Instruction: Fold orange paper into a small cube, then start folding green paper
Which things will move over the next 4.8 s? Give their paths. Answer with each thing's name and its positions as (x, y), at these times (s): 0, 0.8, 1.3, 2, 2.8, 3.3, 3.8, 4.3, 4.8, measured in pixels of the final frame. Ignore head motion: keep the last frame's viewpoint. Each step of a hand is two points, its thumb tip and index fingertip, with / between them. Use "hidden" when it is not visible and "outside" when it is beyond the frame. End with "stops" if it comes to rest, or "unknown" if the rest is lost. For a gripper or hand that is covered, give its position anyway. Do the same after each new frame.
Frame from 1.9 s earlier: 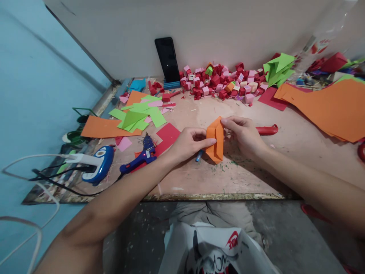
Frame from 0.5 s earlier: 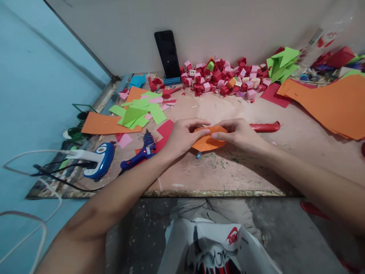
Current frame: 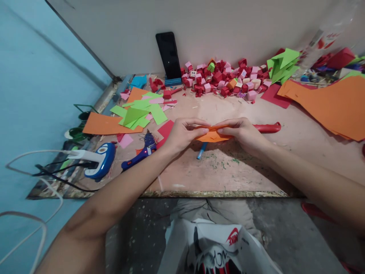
left hand: (212, 131)/(210, 126) (213, 131)/(212, 132) (212, 130)/(209, 134) (213, 133)/(211, 138) (219, 139)/(207, 125) (219, 138)/(209, 121) (211, 129)/(207, 126) (211, 128)/(206, 127) (213, 132)/(212, 131)
right hand: (216, 132)/(213, 129) (213, 133)/(212, 133) (212, 132)/(213, 134) (214, 131)/(218, 139) (216, 127)/(219, 132) (212, 129)/(223, 128) (215, 128)/(219, 123) (216, 127)/(218, 128) (215, 130)/(214, 131)

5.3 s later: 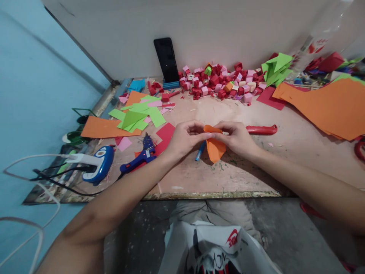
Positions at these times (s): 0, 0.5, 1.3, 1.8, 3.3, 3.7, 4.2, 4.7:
small folded orange paper: (214, 144) (220, 140) (210, 141) (211, 141) (209, 143) (209, 145) stops
left hand: (216, 135)/(209, 131) (214, 135)/(211, 133) (206, 131)/(207, 133) (209, 131)/(209, 132) (210, 133)/(208, 134) (209, 136)/(210, 134) stops

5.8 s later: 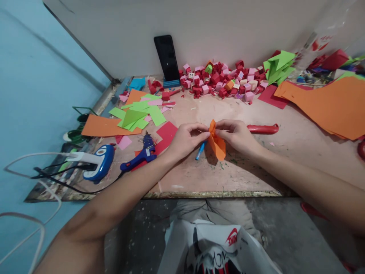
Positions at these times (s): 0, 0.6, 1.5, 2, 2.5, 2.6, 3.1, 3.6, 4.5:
small folded orange paper: (217, 142) (217, 140) (213, 138) (215, 140) (211, 137) (210, 138) (210, 137) (213, 141) (209, 143)
left hand: (212, 134)/(212, 132) (213, 135)/(213, 132) (210, 131)/(209, 129) (212, 129)/(209, 132) (210, 133)/(201, 127) (213, 133)/(203, 130) (207, 129)/(201, 127) (210, 133)/(204, 130) (210, 132)/(208, 125)
right hand: (214, 132)/(210, 131) (213, 134)/(211, 134) (211, 133)/(216, 131) (213, 130)/(216, 132) (213, 128)/(219, 129) (213, 130)/(218, 130) (213, 130)/(215, 129) (214, 131)/(220, 126) (210, 133)/(211, 133)

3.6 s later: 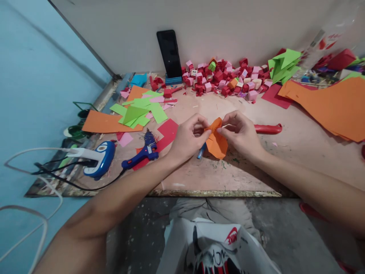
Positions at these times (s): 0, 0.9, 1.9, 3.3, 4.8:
left hand: (212, 131)/(207, 129) (213, 131)/(211, 123) (209, 131)/(212, 134) (216, 136)/(215, 140) (211, 128)/(215, 130)
right hand: (217, 130)/(223, 124) (213, 132)/(214, 132) (212, 132)/(217, 134) (213, 133)/(215, 133) (217, 124)/(218, 124)

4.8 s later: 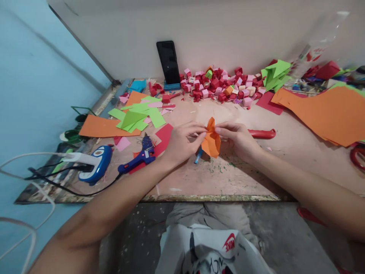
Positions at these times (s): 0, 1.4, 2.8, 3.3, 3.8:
small folded orange paper: (211, 139) (202, 144) (215, 142) (214, 139) (212, 135)
left hand: (208, 134)/(211, 135) (207, 133)/(208, 132) (212, 136)/(212, 135) (207, 135)/(207, 130) (219, 148)/(206, 132)
right hand: (213, 130)/(214, 129) (209, 138)/(209, 136) (213, 134)/(214, 136) (213, 131)/(214, 133) (216, 128)/(219, 128)

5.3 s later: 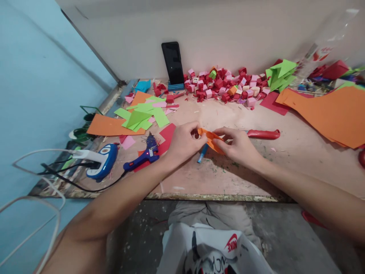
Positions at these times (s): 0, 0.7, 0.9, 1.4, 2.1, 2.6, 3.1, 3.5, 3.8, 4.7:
small folded orange paper: (211, 140) (216, 141) (217, 141) (216, 146) (218, 146) (218, 147) (215, 145) (214, 147) (216, 145) (213, 148)
left hand: (205, 135)/(200, 140) (207, 137)/(207, 140) (209, 139)/(206, 143) (208, 139)/(204, 144) (209, 139)/(206, 143) (209, 138)/(209, 142) (210, 135)/(211, 137) (208, 136)/(209, 138) (213, 138)/(217, 137) (208, 138)/(211, 139)
right hand: (213, 140)/(209, 137) (215, 138)/(216, 137) (215, 138)/(215, 142) (212, 143)/(212, 147) (215, 140)/(213, 145) (212, 141)/(215, 147) (216, 133)/(216, 135) (215, 133)/(214, 136) (217, 131)/(215, 133) (212, 135)/(213, 137)

